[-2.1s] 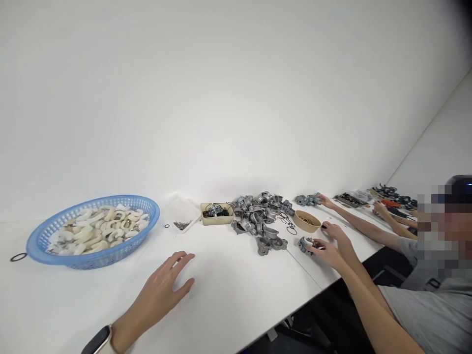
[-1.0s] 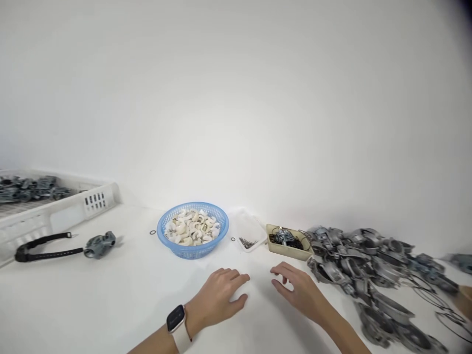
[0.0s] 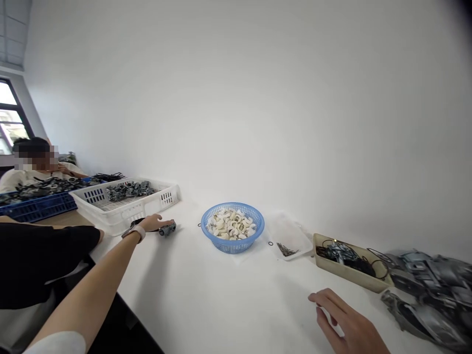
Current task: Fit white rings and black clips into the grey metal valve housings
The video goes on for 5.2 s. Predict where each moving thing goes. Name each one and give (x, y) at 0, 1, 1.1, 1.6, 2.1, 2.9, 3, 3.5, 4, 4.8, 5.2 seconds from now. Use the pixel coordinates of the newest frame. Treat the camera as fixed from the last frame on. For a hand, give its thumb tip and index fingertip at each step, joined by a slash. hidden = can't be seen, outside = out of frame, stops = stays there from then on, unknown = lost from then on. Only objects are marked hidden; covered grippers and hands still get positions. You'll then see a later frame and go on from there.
grey metal valve housing: (167, 229) (196, 209) (214, 216) (303, 309) (300, 314) (298, 316) (302, 313) (305, 319) (303, 317) (291, 312) (292, 313)
left hand: (175, 223)/(163, 223) (207, 217)/(202, 199) (221, 227)/(217, 205) (304, 318)/(310, 288) (289, 315)/(302, 290) (302, 342)/(299, 296) (304, 342)/(301, 298) (306, 346)/(299, 303) (307, 343)/(296, 304) (297, 334)/(297, 305) (297, 334)/(299, 304)
right hand: (320, 311)/(311, 303) (324, 312)/(311, 307) (318, 310)/(308, 304) (305, 323)/(296, 285) (304, 330)/(296, 294) (311, 340)/(303, 295) (311, 323)/(306, 281) (239, 225)/(233, 226) (234, 235)/(232, 233) (324, 320)/(307, 318) (321, 316)/(306, 318)

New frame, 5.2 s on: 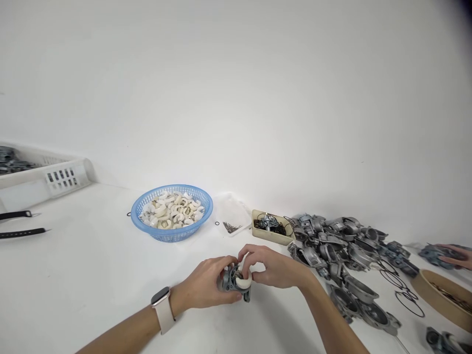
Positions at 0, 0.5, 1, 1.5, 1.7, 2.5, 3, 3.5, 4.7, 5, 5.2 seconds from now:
white plastic ring: (243, 279) (241, 277) (248, 268) (241, 274) (241, 275) (238, 276) stops
small metal pin: hidden hidden hidden hidden hidden hidden hidden (255, 267) (244, 272) stops
left hand: (238, 297)/(240, 272) (240, 299)/(241, 269) (240, 299)/(240, 267) (243, 299)/(240, 271) (243, 300)/(240, 269) (241, 297)/(239, 260) (241, 307)/(240, 254) (238, 311)/(241, 256) (240, 288)/(242, 273) stops
right hand: (257, 277)/(246, 283) (246, 282)/(247, 270) (258, 276)/(240, 263) (245, 283)/(241, 277) (243, 284)/(240, 277) (227, 226)/(229, 224) (228, 223)/(229, 224) (254, 260)/(255, 263) (246, 267)/(245, 266) (248, 266)/(243, 267) (248, 270)/(243, 272)

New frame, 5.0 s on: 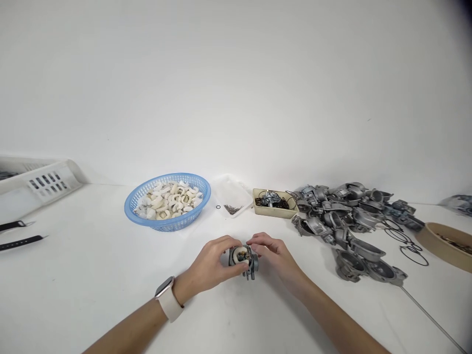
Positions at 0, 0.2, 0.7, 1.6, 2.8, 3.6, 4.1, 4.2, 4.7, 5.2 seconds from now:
left hand: (248, 264)/(247, 252) (247, 264)/(245, 253) (246, 264)/(245, 252) (249, 276)/(247, 250) (249, 283)/(242, 246) (249, 283)/(235, 254) stops
right hand: (252, 244)/(247, 246) (253, 248)/(248, 251) (257, 244)/(251, 236) (258, 259)/(249, 239) (255, 260)/(245, 245) stops

